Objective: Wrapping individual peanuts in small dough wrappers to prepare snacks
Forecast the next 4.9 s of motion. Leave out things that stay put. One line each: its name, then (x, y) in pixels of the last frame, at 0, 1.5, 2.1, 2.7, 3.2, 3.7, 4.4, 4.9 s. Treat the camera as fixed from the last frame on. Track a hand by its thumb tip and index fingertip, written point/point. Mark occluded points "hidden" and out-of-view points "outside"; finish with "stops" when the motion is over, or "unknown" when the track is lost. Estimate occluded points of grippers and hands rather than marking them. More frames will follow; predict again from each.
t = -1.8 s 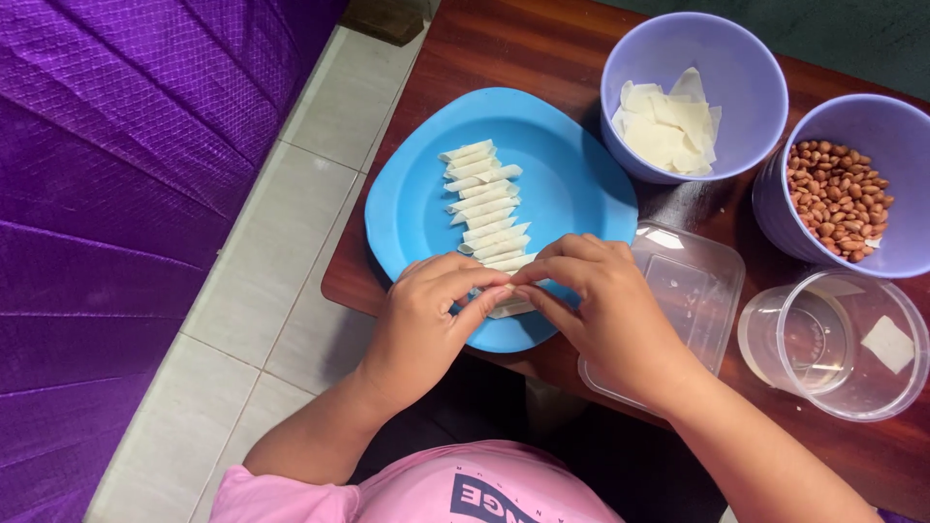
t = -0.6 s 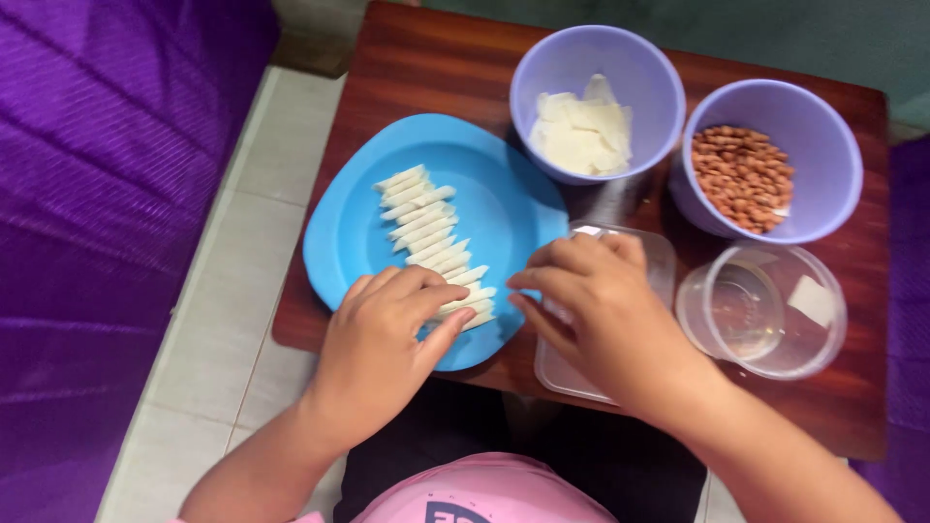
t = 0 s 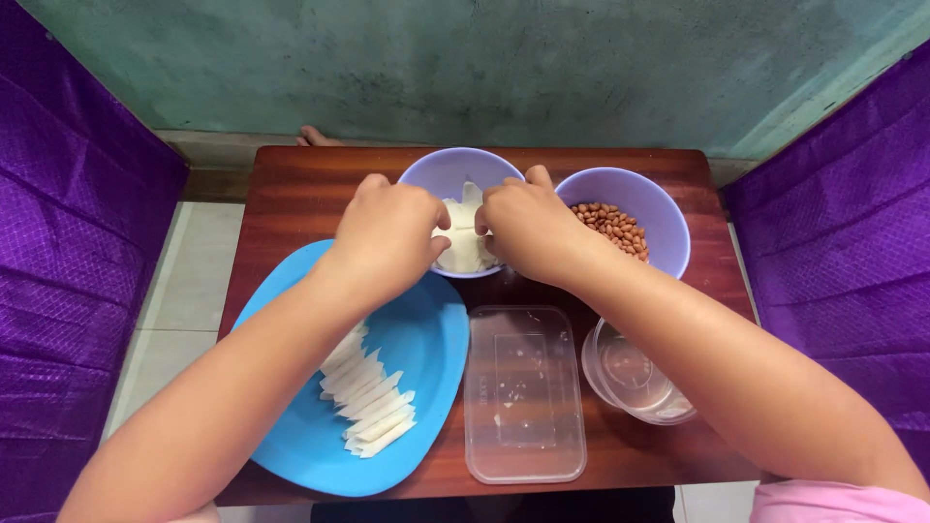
triangular dough wrapper: (461, 225) (517, 340) (514, 388) (514, 390) (516, 392) (521, 383) (508, 388) (503, 384)
left hand: (438, 243)/(436, 230) (510, 349)/(516, 345) (507, 446)/(493, 450) (515, 459)/(523, 428) (523, 445)/(521, 405) (497, 406)/(514, 385) (510, 413)/(508, 397) (503, 438)/(501, 406)
right hand: (492, 241)/(494, 239) (541, 342)/(544, 334) (551, 475)/(546, 452) (541, 460)/(535, 432) (543, 451)/(546, 400) (543, 491)/(534, 463) (510, 505)/(512, 464) (520, 485)/(520, 442)

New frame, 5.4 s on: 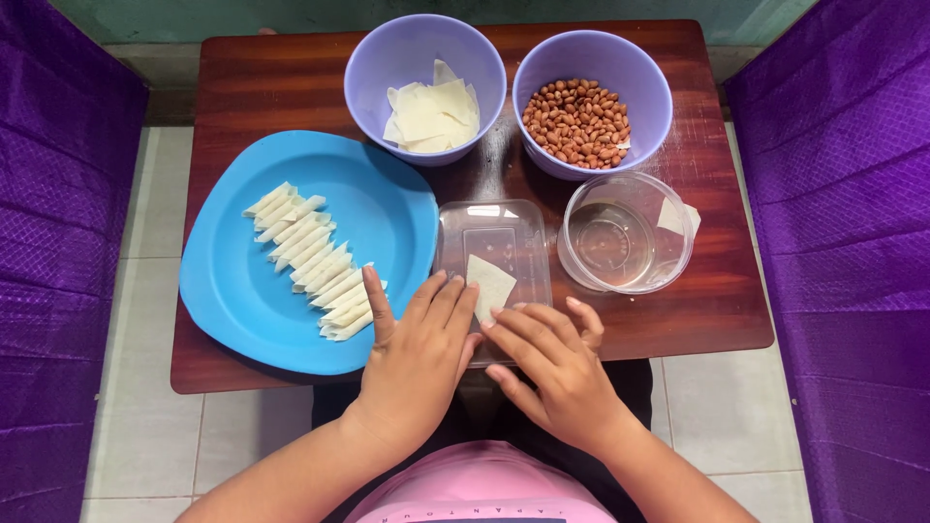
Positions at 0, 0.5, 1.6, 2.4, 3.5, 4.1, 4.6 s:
pinch of peanuts: hidden hidden hidden hidden hidden (618, 92) (523, 290)
left hand: (474, 338)/(474, 286) (477, 347)/(476, 308) (501, 316)/(498, 273) (567, 112)/(569, 131) (578, 109)/(582, 132) (620, 79)/(591, 99) (521, 301)/(516, 302)
right hand: (490, 367)/(487, 328) (489, 359)/(482, 316) (560, 325)/(549, 290) (620, 127)/(633, 143) (618, 123)/(623, 126) (610, 92)/(631, 92) (524, 303)/(533, 287)

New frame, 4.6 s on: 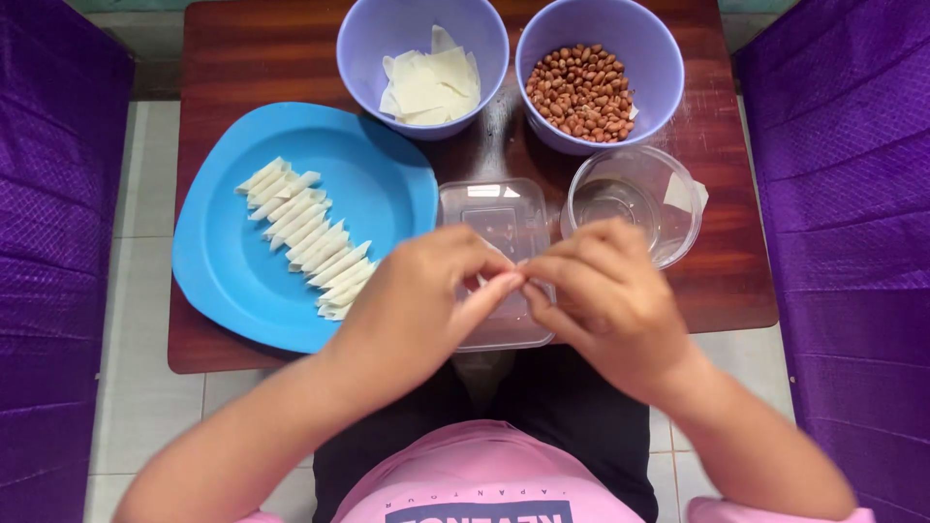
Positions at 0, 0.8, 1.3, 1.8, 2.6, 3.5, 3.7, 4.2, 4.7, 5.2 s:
triangular dough wrapper: (491, 261) (478, 278) (481, 277) (483, 277) (484, 280) (491, 282) (490, 281) stops
left hand: (518, 284)/(513, 286) (482, 327)/(482, 321) (482, 326)/(482, 324) (482, 313)/(483, 315) (475, 321)/(482, 313) (483, 324)/(478, 309) (483, 324)/(480, 307) (483, 314)/(479, 300) stops
right hand: (522, 287)/(531, 270) (486, 304)/(488, 298) (488, 313)/(488, 311) (492, 318)/(488, 307) (488, 313)/(488, 311) (497, 316)/(491, 314) (494, 313)/(493, 308) (494, 304)/(496, 300) stops

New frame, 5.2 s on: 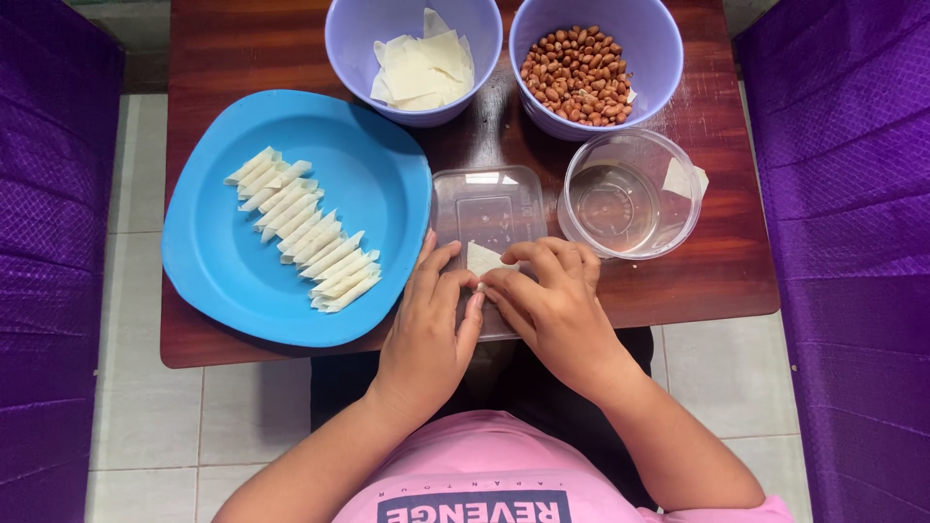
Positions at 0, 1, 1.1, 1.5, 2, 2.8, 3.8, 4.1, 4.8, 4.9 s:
left hand: (480, 295)/(473, 284) (483, 299)/(480, 273) (483, 299)/(480, 273) (482, 291)/(478, 276) (484, 288)/(478, 280) (481, 288)/(479, 275) (484, 291)/(480, 275) (484, 291)/(480, 281) (488, 303)/(496, 288) (488, 303)/(496, 288)

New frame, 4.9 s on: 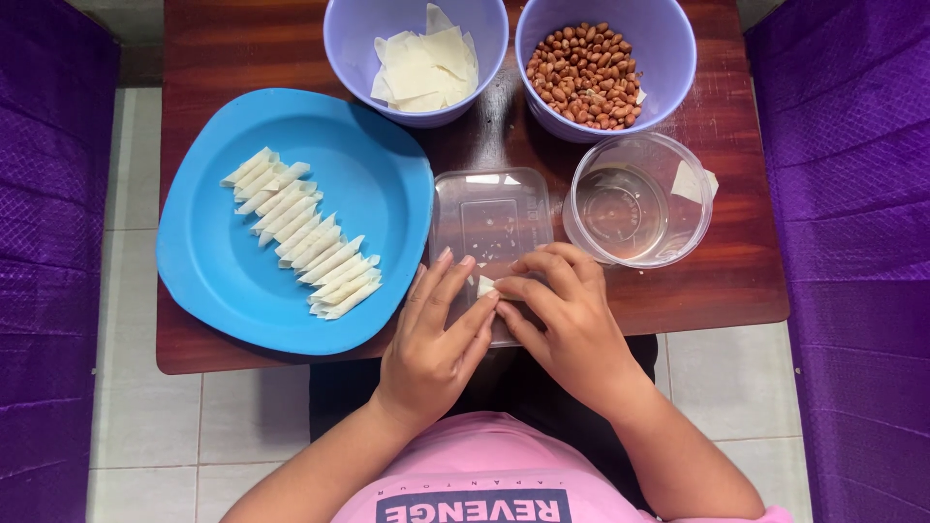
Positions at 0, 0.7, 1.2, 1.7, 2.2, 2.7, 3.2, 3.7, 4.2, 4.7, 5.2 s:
triangular dough wrapper: (488, 289) (500, 288) (496, 289) (493, 295) (488, 260) (493, 302) (491, 301) (496, 299) (498, 307) stops
left hand: (490, 312)/(498, 296) (486, 310)/(494, 288) (492, 297)/(491, 279) (505, 307)/(493, 273) (485, 287)/(480, 248) (488, 309)/(492, 288) (491, 319)/(491, 303) (499, 315)/(495, 306) (489, 313)/(487, 316) (489, 317)/(489, 317) (482, 320)/(484, 325)
right hand: (500, 304)/(499, 288) (534, 306)/(532, 286) (499, 294)/(499, 283) (500, 299)/(501, 286) (500, 269)/(499, 258) (502, 309)/(501, 300) (509, 319)/(504, 313) (512, 326)/(503, 313) (602, 265)/(610, 240) (600, 259)/(629, 264) (527, 322)/(483, 301)

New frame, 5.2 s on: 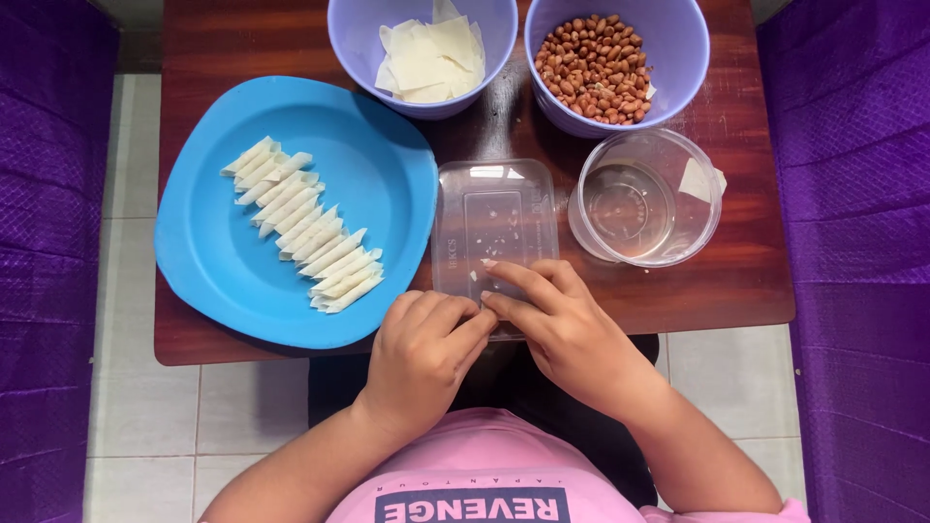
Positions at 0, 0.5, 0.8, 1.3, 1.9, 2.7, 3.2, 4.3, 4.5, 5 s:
triangular dough wrapper: (501, 309) (496, 309) (499, 306) (497, 303) (498, 301) (520, 314) (522, 312) (371, 319) (324, 294) (324, 274)
left hand: (486, 317)/(488, 322) (484, 315)/(486, 318) (484, 316)/(491, 310) (487, 311)/(492, 306) (486, 307)/(489, 296) (504, 328)/(521, 312) (502, 322)/(508, 300) (369, 328)/(370, 310) (322, 300)/(322, 289) (325, 280)/(327, 275)
right hand: (531, 319)/(487, 297) (533, 302)/(491, 291) (518, 318)/(502, 301) (506, 315)/(506, 301) (503, 310)/(504, 297) (529, 318)/(514, 317) (525, 329)/(529, 289) (389, 328)/(377, 313) (341, 297)/(325, 288) (331, 285)/(327, 278)

